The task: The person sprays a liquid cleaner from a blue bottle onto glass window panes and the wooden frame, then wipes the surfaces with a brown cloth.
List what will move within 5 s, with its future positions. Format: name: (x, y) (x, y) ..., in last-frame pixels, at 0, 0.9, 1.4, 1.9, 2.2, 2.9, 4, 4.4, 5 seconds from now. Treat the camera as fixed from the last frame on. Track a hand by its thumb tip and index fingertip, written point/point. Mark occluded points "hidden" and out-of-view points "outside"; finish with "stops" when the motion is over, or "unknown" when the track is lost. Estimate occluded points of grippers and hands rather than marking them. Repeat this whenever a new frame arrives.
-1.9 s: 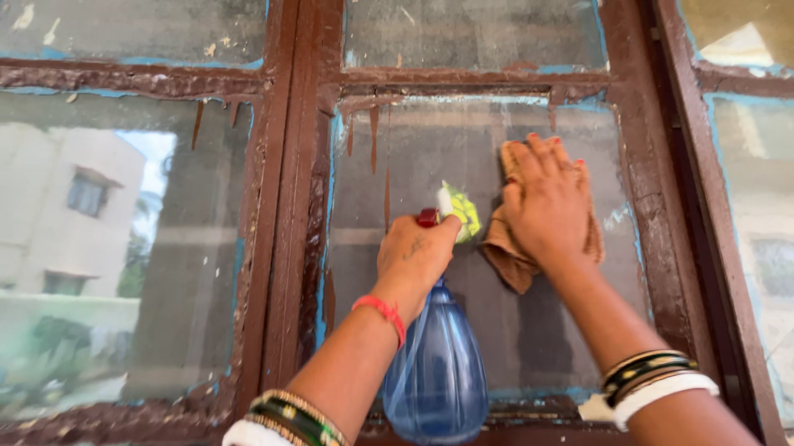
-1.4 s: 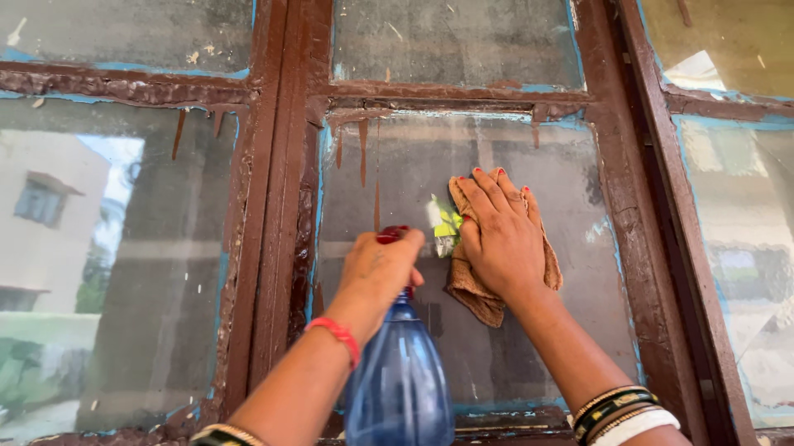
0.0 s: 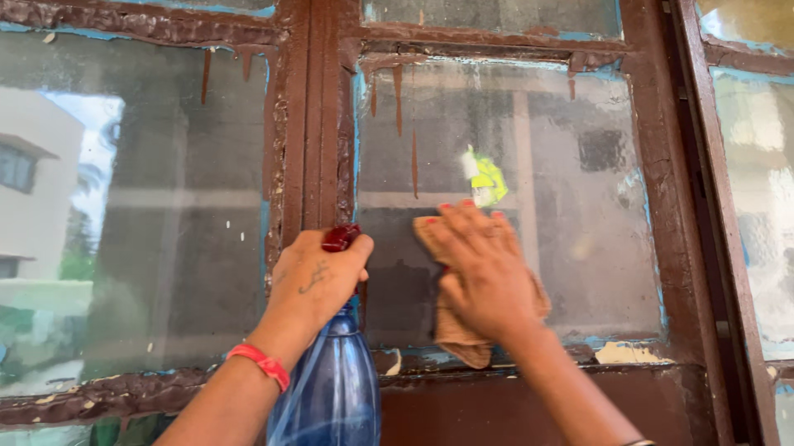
blue spray bottle with red trigger: (330, 365) (334, 366) (333, 369) (337, 367) (307, 382) (188, 369) (205, 375) (212, 375) (256, 422)
brown cloth: (478, 287) (467, 290) (432, 304) (429, 231) (394, 304) (317, 223) (325, 301) (337, 243) (442, 277)
left hand: (365, 237)/(362, 266) (345, 241)/(356, 275) (342, 241)/(355, 271) (346, 243)/(357, 271) (325, 252)/(331, 276) (210, 231)/(221, 257) (227, 229)/(241, 255) (236, 234)/(252, 253) (284, 277)/(294, 304)
right hand: (453, 274)/(433, 220) (453, 267)/(429, 215) (409, 291)/(382, 241) (405, 213)/(399, 164) (376, 282)/(354, 232) (288, 202)/(274, 150) (313, 275)/(286, 224) (318, 222)/(299, 173) (427, 253)/(424, 204)

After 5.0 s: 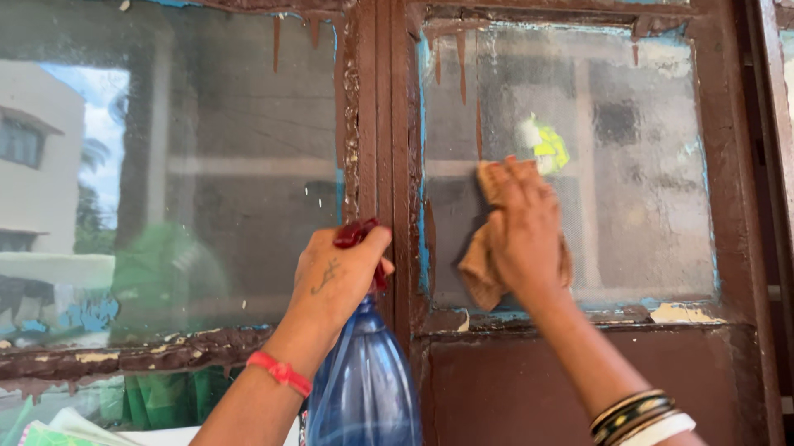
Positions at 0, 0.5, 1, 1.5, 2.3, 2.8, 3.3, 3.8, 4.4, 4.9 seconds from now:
blue spray bottle with red trigger: (365, 359) (348, 433) outside outside outside outside outside outside outside outside
brown cloth: (514, 235) (413, 371) (416, 438) (391, 441) outside (446, 431) outside (580, 428) outside outside
left hand: (381, 231)/(385, 258) (355, 308)/(348, 314) (360, 382)/(342, 382) (346, 437)/(328, 441) outside outside outside outside outside outside
right hand: (499, 213)/(498, 165) (397, 347)/(372, 288) outside/(379, 406) (357, 430)/(350, 382) outside/(367, 431) (435, 423)/(423, 384) outside/(443, 418) (569, 418)/(572, 372) outside/(528, 435) outside/(606, 396)

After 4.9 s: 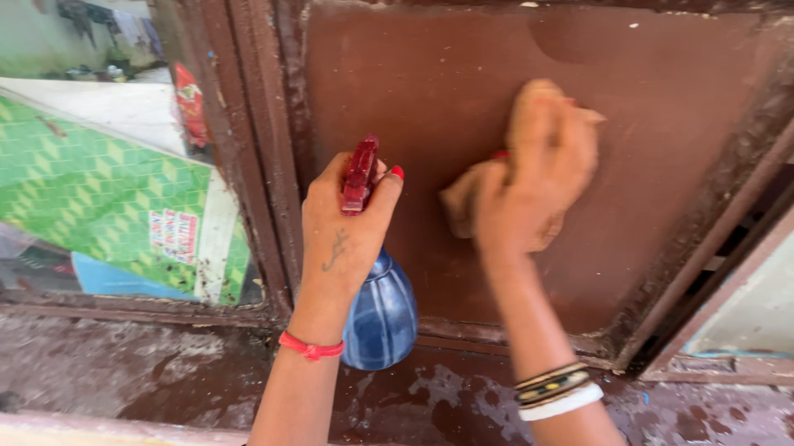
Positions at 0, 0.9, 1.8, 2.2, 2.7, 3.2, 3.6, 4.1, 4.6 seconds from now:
blue spray bottle with red trigger: (377, 291) (431, 291) (277, 285) (337, 294) (464, 337) (503, 338) (557, 312) (526, 290) (466, 287)
brown cloth: (527, 171) (588, 217) (365, 200) (391, 225) (557, 268) (578, 274) (599, 265) (587, 230) (621, 129)
left hand: (395, 172)/(378, 180) (452, 178)/(435, 182) (277, 173)/(265, 170) (346, 187)/(334, 183) (495, 219)/(496, 201) (573, 241)/(559, 244) (636, 194)/(615, 206) (591, 163)/(575, 172) (528, 167)/(510, 178)
right hand: (507, 165)/(539, 101) (589, 221)/(609, 168) (333, 201)/(335, 142) (366, 231)/(360, 192) (543, 264)/(566, 224) (570, 272)/(597, 233) (580, 249)/(607, 216) (563, 224)/(578, 179) (603, 125)/(636, 58)

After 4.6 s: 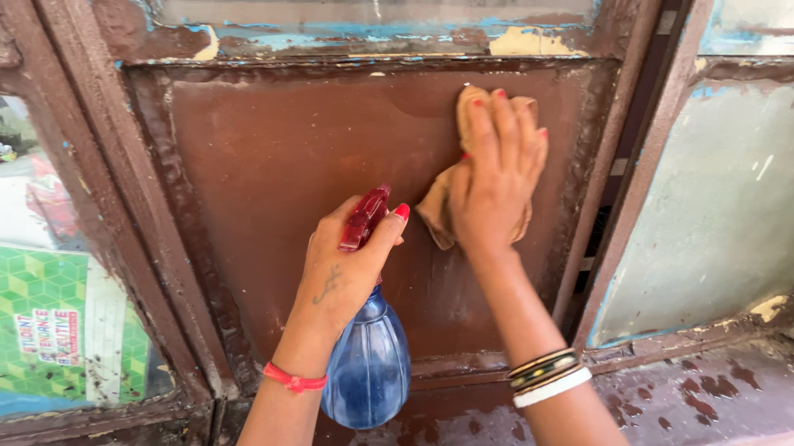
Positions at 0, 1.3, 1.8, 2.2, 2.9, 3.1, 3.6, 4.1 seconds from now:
blue spray bottle with red trigger: (366, 334) (243, 349) (211, 366) (193, 383) (176, 410) (191, 411) (254, 412) (333, 397)
brown cloth: (481, 167) (340, 191) (309, 289) (299, 229) (320, 261) (288, 304) (396, 311) (386, 332)
left hand: (401, 214)/(393, 224) (250, 226)/(243, 233) (215, 238)/(214, 239) (199, 252)/(195, 256) (178, 279)/(174, 282) (191, 284)/(190, 281) (259, 281)/(255, 285) (340, 270)/(329, 276)
right hand: (468, 165)/(477, 111) (327, 184)/(305, 133) (283, 296)/(255, 262) (286, 230)/(258, 182) (308, 252)/(282, 215) (264, 314)/(231, 272) (379, 303)/(357, 269) (359, 348)/(333, 311)

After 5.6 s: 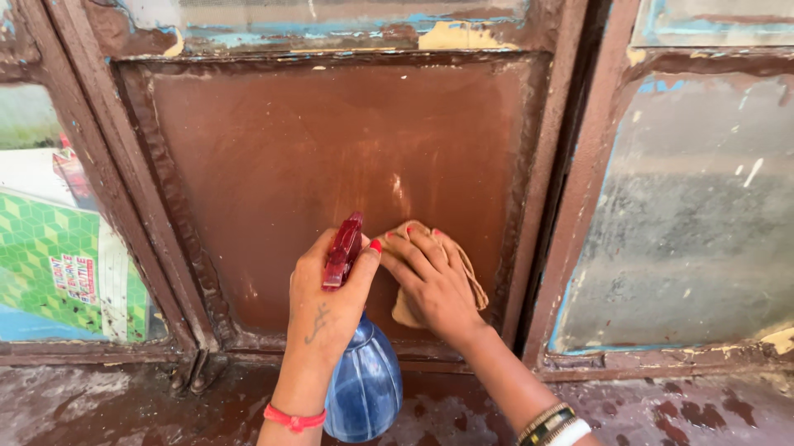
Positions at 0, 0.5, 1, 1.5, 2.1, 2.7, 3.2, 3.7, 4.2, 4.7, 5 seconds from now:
blue spray bottle with red trigger: (362, 357) (422, 364) outside (677, 398) (720, 322) outside outside (719, 279) (654, 288) (633, 303) (628, 316)
brown cloth: (432, 275) (598, 197) (600, 310) (628, 222) (786, 181) outside outside (774, 199) (772, 184) (666, 261) (721, 206)
left hand: (373, 246)/(365, 249) (443, 252)/(431, 257) (553, 330)/(533, 332) (688, 257)/(660, 253) (720, 215)/(696, 216) outside/(780, 206) outside/(793, 209) (732, 193)/(715, 199) (671, 200)/(653, 205) (642, 213)/(629, 211) (642, 226)/(624, 225)
right hand: (409, 277)/(381, 243) (587, 198)/(585, 147) (586, 297)/(577, 259) (610, 233)/(616, 193) (756, 168)/outside outside outside (755, 198)/(781, 154) (763, 175)/(784, 125) (633, 258)/(634, 222) (706, 201)/(721, 154)

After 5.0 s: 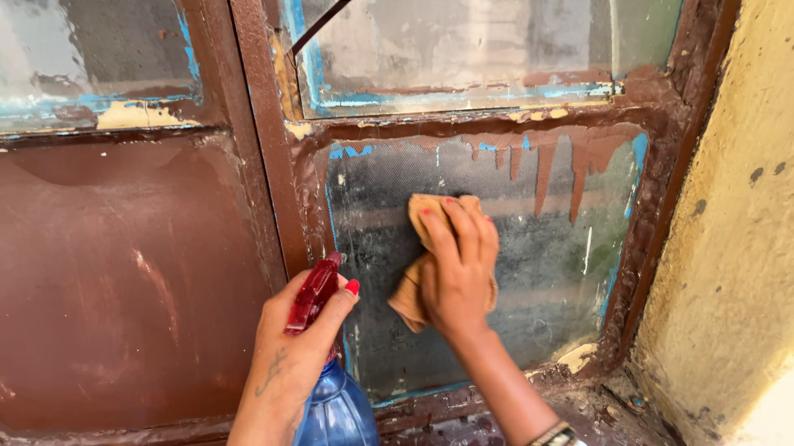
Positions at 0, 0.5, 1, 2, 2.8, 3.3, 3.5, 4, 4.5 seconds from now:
blue spray bottle with red trigger: (335, 390) (366, 395) (381, 415) (424, 394) (497, 368) (527, 359) (552, 354) (588, 311) (586, 294)
brown cloth: (444, 260) (450, 324) (435, 321) (457, 352) (525, 341) (566, 281) (570, 310) (599, 264) (608, 233)
left hand: (351, 292)/(348, 290) (364, 281)/(365, 258) (401, 287)/(403, 278) (435, 275)/(438, 280) (505, 267)/(508, 269) (534, 269)/(532, 274) (561, 265)/(558, 266) (608, 216)/(601, 222) (603, 196)/(596, 201)
right hand: (438, 254)/(431, 213) (438, 313)/(422, 288) (402, 322)/(395, 292) (430, 358)/(418, 330) (509, 340)/(509, 309) (550, 275)/(568, 242) (555, 309)/(559, 276) (582, 267)/(593, 233) (597, 232)/(612, 191)

